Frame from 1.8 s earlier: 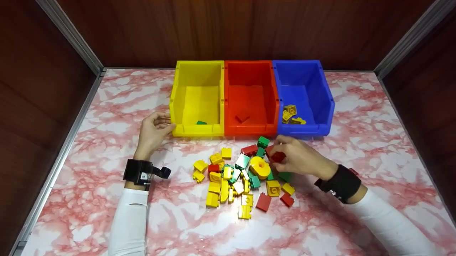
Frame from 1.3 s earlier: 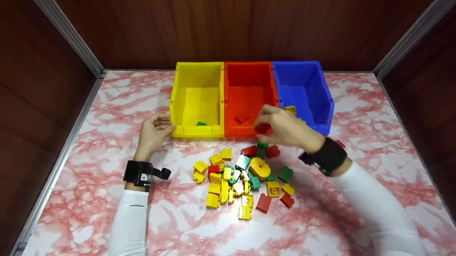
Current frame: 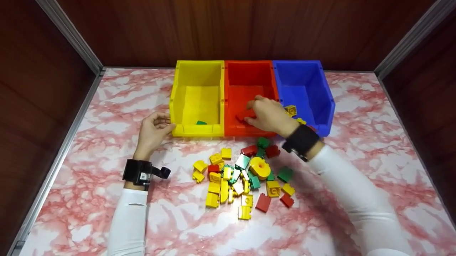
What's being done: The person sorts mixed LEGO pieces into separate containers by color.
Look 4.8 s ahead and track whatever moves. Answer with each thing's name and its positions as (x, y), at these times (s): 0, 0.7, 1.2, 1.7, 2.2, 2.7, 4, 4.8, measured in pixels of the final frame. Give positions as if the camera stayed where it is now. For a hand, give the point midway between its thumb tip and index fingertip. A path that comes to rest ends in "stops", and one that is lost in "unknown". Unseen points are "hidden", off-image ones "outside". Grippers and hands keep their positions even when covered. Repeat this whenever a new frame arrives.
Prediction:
red LEGO brick: (272, 151) (272, 151) (272, 150) (277, 149) (265, 123) (244, 105) (248, 121) (248, 121)
right hand: (249, 113) (273, 149) (273, 153) (275, 151) (266, 124) (243, 109) (267, 132) (281, 174)

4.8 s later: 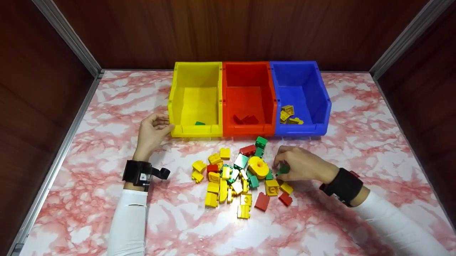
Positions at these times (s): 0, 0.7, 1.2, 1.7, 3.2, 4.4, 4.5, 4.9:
green LEGO brick: (284, 169) (285, 161) (261, 132) (217, 111) hidden (191, 121) stops
right hand: (279, 173) (283, 166) (257, 137) (213, 115) (188, 114) (257, 129) (261, 133) (261, 145)

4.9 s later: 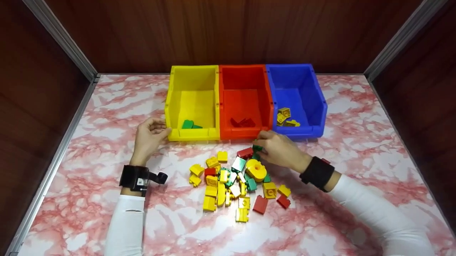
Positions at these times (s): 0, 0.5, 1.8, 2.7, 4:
green LEGO brick: (258, 147) (265, 149) (277, 150) (219, 118) hidden
right hand: (258, 148) (266, 147) (275, 152) (215, 120) (196, 117)

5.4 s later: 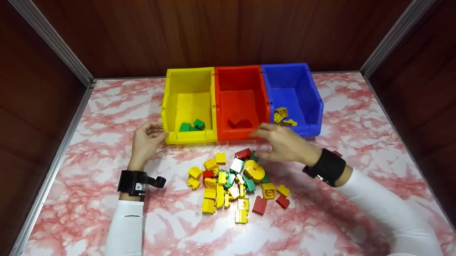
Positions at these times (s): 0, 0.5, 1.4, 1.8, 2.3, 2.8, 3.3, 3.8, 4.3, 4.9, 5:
green LEGO brick: (254, 156) (254, 156) (274, 154) (281, 158) (279, 164) (274, 156) (239, 137) (199, 121) hidden hidden hidden
right hand: (255, 143) (257, 154) (271, 157) (277, 160) (276, 167) (271, 161) (238, 141) (197, 124) (188, 127) (186, 124) (187, 123)

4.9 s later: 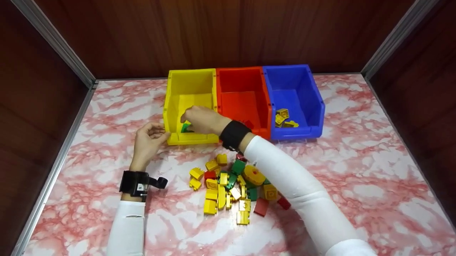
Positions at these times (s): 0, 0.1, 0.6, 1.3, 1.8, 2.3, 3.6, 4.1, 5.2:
yellow oval LEGO piece: (254, 175) (254, 175) (254, 175) (254, 175) (252, 173) (268, 153) (293, 114) (299, 116) (299, 116)
small yellow LEGO brick: (285, 192) (285, 192) (285, 192) (285, 192) (285, 192) (285, 192) (285, 192) (285, 192) (283, 182)
right hand: (188, 125) (189, 124) (216, 124) (251, 156) (253, 175) (266, 154) (296, 114) (291, 128) (283, 183)

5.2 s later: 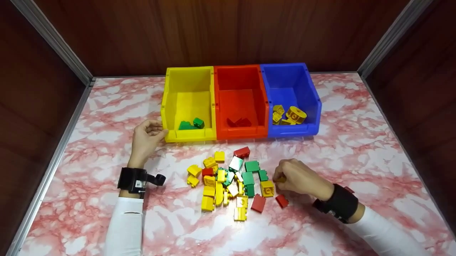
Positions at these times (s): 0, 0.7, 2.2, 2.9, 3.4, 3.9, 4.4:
small yellow LEGO brick: (280, 179) (292, 122) (285, 117) stops
small red LEGO brick: (281, 201) (281, 201) (281, 201) (281, 199) (289, 182) (296, 141) (298, 109)
right hand: (280, 180) (291, 124) (287, 142) (280, 195) (286, 182) (294, 142) (296, 110)

